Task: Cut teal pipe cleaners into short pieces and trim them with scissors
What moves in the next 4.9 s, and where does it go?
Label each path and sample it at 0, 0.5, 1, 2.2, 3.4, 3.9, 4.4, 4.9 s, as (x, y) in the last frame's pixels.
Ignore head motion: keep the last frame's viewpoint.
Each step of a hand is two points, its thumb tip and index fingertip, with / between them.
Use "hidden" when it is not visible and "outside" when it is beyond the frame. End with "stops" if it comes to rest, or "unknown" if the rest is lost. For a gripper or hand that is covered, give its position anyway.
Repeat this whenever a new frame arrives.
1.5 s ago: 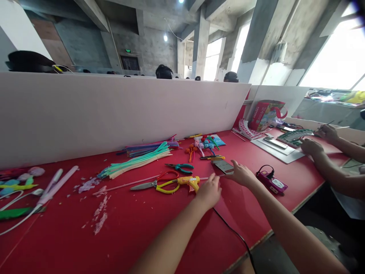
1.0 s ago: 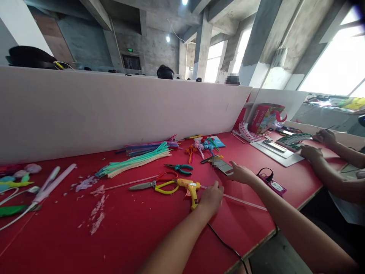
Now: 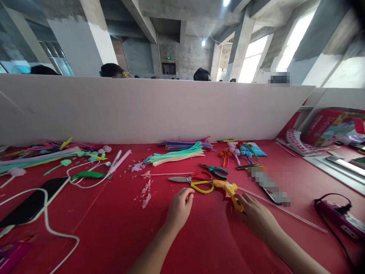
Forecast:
mixed pastel pipe cleaner bundle: (176, 155) (175, 156) (167, 142) (184, 205) (186, 208) (184, 209) stops
left hand: (192, 195)/(196, 194) (187, 194)/(194, 189) (177, 183)/(181, 178) (187, 203)/(188, 185) (188, 201)/(189, 190) (187, 198)/(190, 187) (189, 197)/(187, 184) (191, 202)/(189, 189)
right hand: (238, 205)/(233, 196) (181, 158)/(182, 153) (182, 164)/(183, 158) (193, 192)/(196, 193) (195, 192)/(200, 194) (198, 193)/(196, 192) (198, 193)/(193, 186) (198, 193)/(194, 191)

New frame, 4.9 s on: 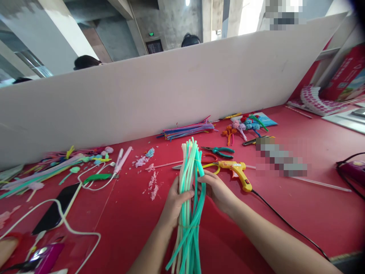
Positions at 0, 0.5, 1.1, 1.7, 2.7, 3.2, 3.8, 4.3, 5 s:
mixed pastel pipe cleaner bundle: (185, 202) (184, 203) (184, 203) (186, 204) (157, 192) (188, 137) (191, 147) (191, 137) (191, 137)
bunch of teal pipe cleaners: (199, 205) (201, 206) (199, 207) (202, 207) (253, 148) (240, 164) (228, 183) (202, 183) (192, 186)
left hand: (194, 191)/(191, 177) (188, 187)/(190, 179) (188, 187)/(191, 180) (191, 187)/(193, 183) (158, 171)/(157, 167) (173, 130)/(178, 133) (198, 147)/(200, 138) (214, 179)/(219, 175) (202, 182)/(208, 177)
right hand: (200, 181)/(196, 179) (199, 181)/(196, 180) (201, 182)/(198, 180) (201, 175)/(198, 180) (289, 138)/(279, 142) (275, 140)/(267, 144) (254, 142)/(246, 151) (225, 156)/(218, 159) (212, 168)/(209, 170)

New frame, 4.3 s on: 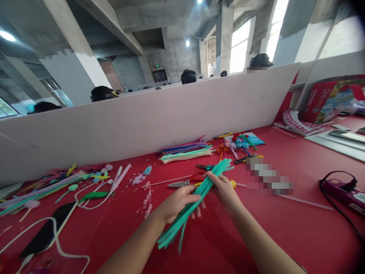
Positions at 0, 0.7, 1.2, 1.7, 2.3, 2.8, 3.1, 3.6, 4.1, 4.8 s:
yellow glue gun: (230, 184) (230, 184) (230, 184) (230, 184) (230, 184) (230, 184) (230, 184) (229, 197) (228, 183) (232, 186)
red and yellow scissors: (189, 183) (189, 183) (189, 183) (189, 183) (189, 183) (190, 185) (188, 191) stops
bunch of teal pipe cleaners: (194, 202) (184, 204) (173, 161) (176, 168) stops
few teal pipe cleaner strands: hidden hidden (195, 218) (193, 231) (163, 259) (167, 247) (168, 235) (170, 233) (171, 234) (170, 243)
left hand: (200, 196)/(206, 193) (192, 200)/(198, 195) (176, 166)/(178, 159) (194, 192)/(200, 194) (180, 203)/(184, 204) (178, 202)/(181, 201) (177, 202)/(181, 202) (179, 203)/(183, 203) (181, 205)/(184, 204) (184, 208)/(183, 200)
right hand: (211, 175)/(207, 177) (201, 186)/(199, 188) (200, 186)/(199, 188) (187, 206)/(188, 212) (195, 206)/(189, 199) (200, 197)/(196, 194) (195, 203)/(191, 203) (243, 216)/(240, 207) (234, 192)/(233, 186) (201, 185)/(190, 189)

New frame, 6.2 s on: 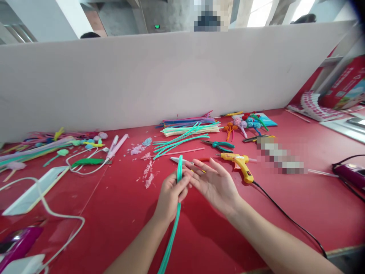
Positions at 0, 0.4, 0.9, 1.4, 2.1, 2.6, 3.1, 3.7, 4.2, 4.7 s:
red and yellow scissors: (192, 165) (192, 165) (192, 165) (193, 167) (197, 164) (209, 161) (211, 161) (211, 161) (209, 163) (207, 167)
few teal pipe cleaner strands: (176, 217) (173, 217) (161, 230) (161, 235) (162, 265) (174, 231) (178, 229) (180, 228) (179, 230) (173, 242)
left hand: (187, 176)/(190, 177) (188, 177)/(186, 172) (180, 173)/(180, 178) (181, 172)/(187, 173) (187, 197)/(190, 199) (197, 186)/(202, 191) (196, 189)/(200, 195) (197, 190)/(201, 196) (199, 190)/(203, 195) (200, 193)/(204, 199)
right hand: (212, 161)/(199, 163) (214, 159)/(201, 160) (219, 157)/(208, 155) (207, 177)/(202, 173) (205, 180)/(205, 179) (206, 181)/(204, 183) (203, 183)/(202, 187) (203, 183)/(202, 187) (203, 185)/(204, 186) (203, 188)/(206, 190)

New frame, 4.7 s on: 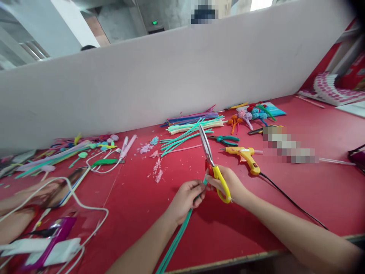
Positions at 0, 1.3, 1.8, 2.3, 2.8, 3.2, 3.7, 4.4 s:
red and yellow scissors: (210, 161) (216, 156) (219, 152) (217, 155) (214, 154) (215, 153) (219, 152) (220, 184)
few teal pipe cleaner strands: (182, 227) (200, 217) (202, 210) (199, 218) (186, 221) (181, 222) (181, 220) (176, 214)
pink fluff scraps: (157, 170) (157, 170) (153, 160) (148, 150) (147, 155) stops
left hand: (205, 185)/(209, 190) (194, 198)/(198, 173) (171, 155)/(175, 148) (164, 161)/(166, 152) (207, 179)/(211, 184) (203, 179)/(206, 184) (202, 177)/(205, 182) (196, 171)/(199, 173)
right hand: (208, 180)/(210, 182) (212, 174)/(214, 176) (214, 170)/(215, 171) (212, 172)/(213, 173) (209, 171)/(212, 174) (209, 173)/(210, 176) (213, 170)/(215, 172) (224, 198)/(236, 204)

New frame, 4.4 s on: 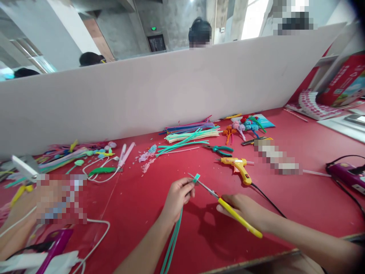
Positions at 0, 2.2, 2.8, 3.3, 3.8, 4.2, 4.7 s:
red and yellow scissors: (216, 196) (203, 186) (204, 186) (205, 182) (199, 175) (202, 170) (213, 187)
few teal pipe cleaner strands: (176, 226) (175, 221) (176, 219) (176, 219) (176, 225) (179, 221) (175, 219)
left hand: (195, 184)/(197, 186) (190, 181)/(191, 184) (190, 180)/(191, 183) (191, 179)/(192, 184) (199, 189)/(200, 194) (199, 189)/(200, 194) (187, 179)/(191, 183)
right hand: (219, 210)/(230, 215) (212, 204)/(222, 208) (205, 194)/(220, 204) (208, 193)/(216, 200) (201, 188)/(203, 189) (203, 184)/(204, 185) (216, 198)/(224, 202)

